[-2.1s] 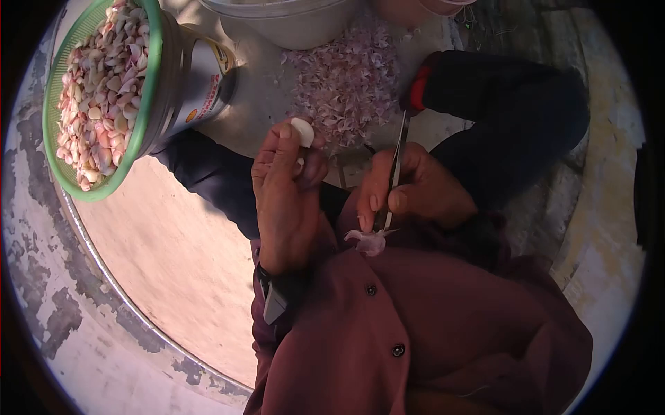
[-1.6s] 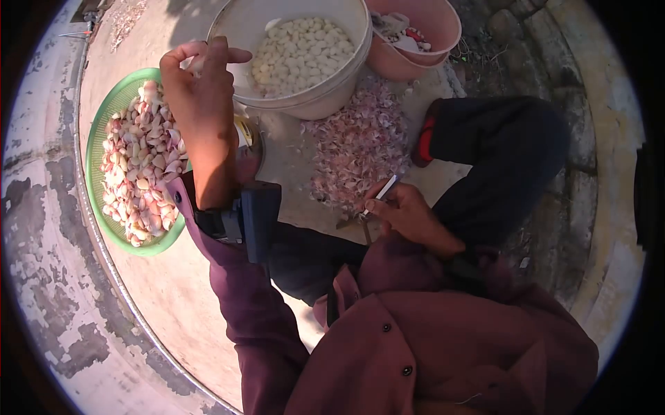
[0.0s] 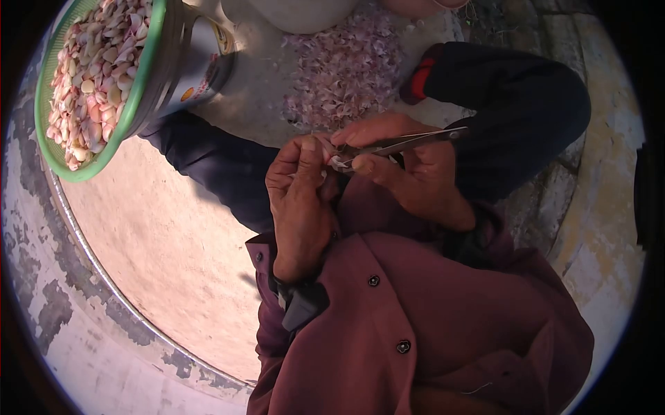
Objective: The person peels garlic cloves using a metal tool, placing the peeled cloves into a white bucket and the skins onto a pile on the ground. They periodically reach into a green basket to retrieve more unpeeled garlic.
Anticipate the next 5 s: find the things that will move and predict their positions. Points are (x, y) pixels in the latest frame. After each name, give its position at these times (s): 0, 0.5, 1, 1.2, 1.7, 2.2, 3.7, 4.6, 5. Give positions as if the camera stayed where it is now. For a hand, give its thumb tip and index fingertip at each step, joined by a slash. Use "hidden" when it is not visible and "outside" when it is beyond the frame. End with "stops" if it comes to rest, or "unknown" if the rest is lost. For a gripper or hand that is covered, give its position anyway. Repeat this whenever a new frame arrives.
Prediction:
metal tweezers: (401, 144) (400, 162) (399, 116) (396, 118) (399, 124) (388, 110) (414, 116) (391, 146) (379, 106)
garlic clove: (336, 161) (335, 165) (331, 148) (325, 152) (330, 150) (337, 151) (342, 134) (328, 129) hidden
left hand: (306, 136)/(327, 152) (316, 136)/(330, 143) (335, 150)/(326, 132) (342, 159)/(323, 135) (332, 157)/(325, 128) (345, 160)/(337, 127) (325, 142)/(334, 123) (316, 118)/(336, 124) unknown
right hand: (361, 163)/(357, 137) (349, 174)/(352, 151) (377, 125)/(363, 126) (375, 129)/(361, 130) (363, 139)/(351, 124) (379, 110)/(364, 116) (388, 122)/(380, 117) (379, 171)/(370, 171) (362, 116)/(361, 112)

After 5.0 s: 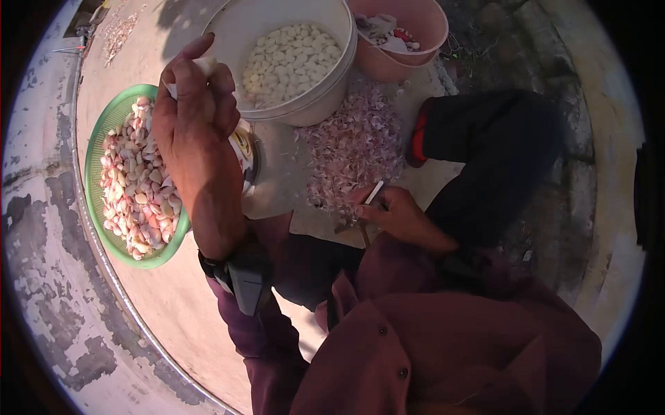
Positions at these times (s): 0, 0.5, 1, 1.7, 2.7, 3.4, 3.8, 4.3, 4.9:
metal tweezers: (372, 195) (376, 189) (362, 229) (367, 217) (373, 209) (376, 217) (377, 212) (396, 175) (383, 178)
garlic clove: hidden (301, 192) (327, 242) (330, 238) (340, 243) (343, 247) (339, 241) (335, 247) hidden
left hand: (181, 56)/(209, 47) (281, 183)/(298, 177) (307, 230)/(330, 229) (313, 231)/(331, 221) (345, 248)/(330, 229) (344, 251)/(338, 241) (343, 245)/(340, 231) (347, 245)/(343, 231) (232, 116)/(228, 85)
right hand: (359, 208)/(360, 202) (360, 201)/(358, 200) (338, 247)/(331, 235) (346, 231)/(340, 227) (360, 219)/(352, 220) (353, 233)/(349, 228) (358, 226)/(353, 221) (378, 183)/(374, 181) (364, 192)/(364, 188)

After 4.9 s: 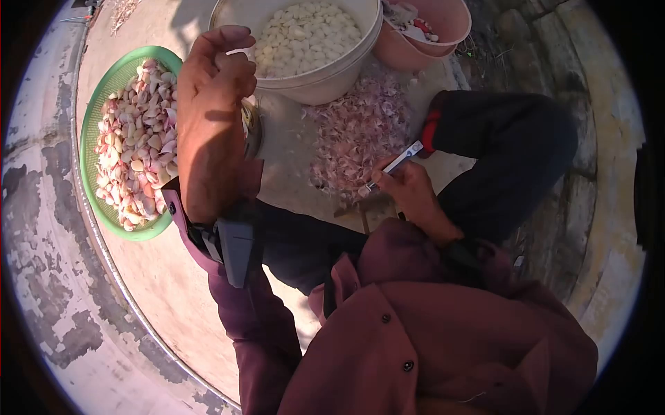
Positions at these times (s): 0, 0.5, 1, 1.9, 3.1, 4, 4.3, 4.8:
metal tweezers: (396, 163) (388, 167) (375, 217) (392, 227) (388, 219) (392, 209) (390, 209) (384, 198)
garlic clove: hidden (306, 203) (329, 222) (349, 236) (344, 233) (341, 224) (346, 227) (346, 227)
left hand: (252, 75)/(251, 42) (294, 202)/(309, 200) (319, 219)/(329, 209) (333, 222)/(346, 225) (325, 221)/(333, 222) (335, 226)/(339, 216) (334, 226)/(340, 223) (326, 226)/(340, 221)
right hand: (376, 176)/(375, 171) (370, 181)/(365, 180) (345, 232)/(341, 214) (358, 245)/(355, 231) (359, 240)/(355, 223) (368, 222)/(363, 210) (371, 226)/(363, 215) (379, 202)/(367, 206)

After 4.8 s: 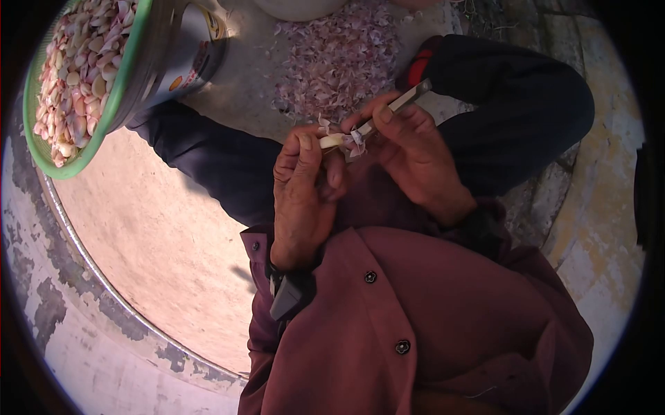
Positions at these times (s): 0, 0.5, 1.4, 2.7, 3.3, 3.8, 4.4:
metal tweezers: (394, 107) (387, 108) (388, 110) (364, 100) (373, 108) (377, 88) (381, 94)
garlic clove: (332, 141) (320, 139) (269, 105) hidden hidden hidden hidden
garlic clove: hidden hidden hidden (279, 126) (281, 134) (302, 121) (310, 130)
left hand: (304, 137)/(325, 133) (331, 136)/(325, 122) (237, 94)/(275, 96) (244, 99)/(273, 67) (232, 112)/(291, 61) (308, 138)/(286, 100) (307, 137)/(291, 100)
right hand: (385, 112)/(367, 114) (363, 122)/(356, 121) (385, 127)/(366, 135) (314, 126)/(305, 108) (320, 134)/(312, 119) (353, 95)/(335, 97) (344, 112)/(335, 103)

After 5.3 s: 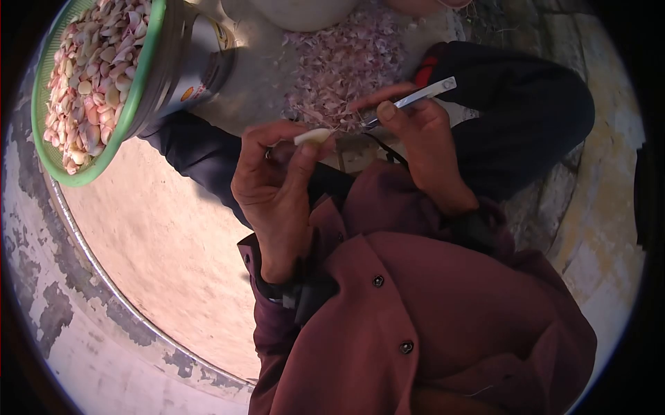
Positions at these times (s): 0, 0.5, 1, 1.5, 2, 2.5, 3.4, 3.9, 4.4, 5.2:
metal tweezers: (409, 100) (402, 110) (390, 107) (363, 113) (367, 102) (358, 101) (361, 104) (360, 104) (380, 93) (353, 135)
garlic clove: (314, 136) (330, 142) (326, 133) (231, 46) hidden hidden hidden hidden hidden hidden
garlic clove: hidden hidden hidden hidden hidden hidden hidden (40, 129) (199, 110) (328, 153)
garlic clove: hidden hidden hidden hidden hidden hidden hidden (31, 110) (191, 59) (311, 100)
left hand: (312, 140)/(298, 126) (325, 146)/(313, 125) (316, 137)/(329, 127) (203, 52)/(224, 32) (96, 59)/(67, 60) (89, 46)/(84, 35) unknown
right hand: (380, 103)/(367, 102) (384, 118)/(367, 118) (364, 122)/(355, 124) (348, 147)/(343, 149) (350, 117)/(348, 119) (342, 116)/(341, 117) (346, 118)/(345, 117) (344, 116)/(344, 116) (354, 104)/(347, 105) (330, 165)/(327, 138)

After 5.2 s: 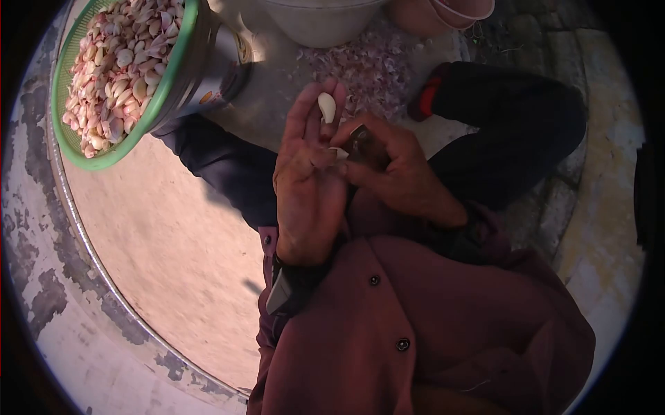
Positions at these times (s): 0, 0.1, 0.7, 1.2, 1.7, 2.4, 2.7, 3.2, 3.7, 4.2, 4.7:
metal tweezers: (361, 140) (359, 139) (380, 118) (392, 119) (372, 133) (380, 137) (376, 141) (385, 130) (379, 132) (391, 146) (392, 115)
garlic clove: (339, 154) (337, 159) (336, 146) (345, 145) (330, 157) (332, 152) (335, 154) (343, 150) (338, 150) (322, 151) outside
garlic clove: (326, 107) (329, 109) (307, 161) hidden hidden hidden hidden hidden hidden hidden hidden
left hand: (329, 157)/(321, 88) (324, 145)/(321, 89) (333, 154)/(325, 143) (304, 145)/(304, 148) (319, 146)/(320, 144) (316, 145)/(320, 143) (318, 145)/(323, 144) (326, 141)/(331, 140) (320, 144)/(333, 137) (305, 135)/(326, 135) outside
right hand: (340, 165)/(338, 142) (338, 168)/(337, 145) (345, 149)/(342, 140) (351, 145)/(346, 140) (345, 150)/(337, 146) (347, 161)/(342, 152) (351, 164)/(346, 155) (355, 158)/(352, 150) (352, 157)/(349, 151) (361, 174)/(357, 171) (364, 125)/(365, 122)

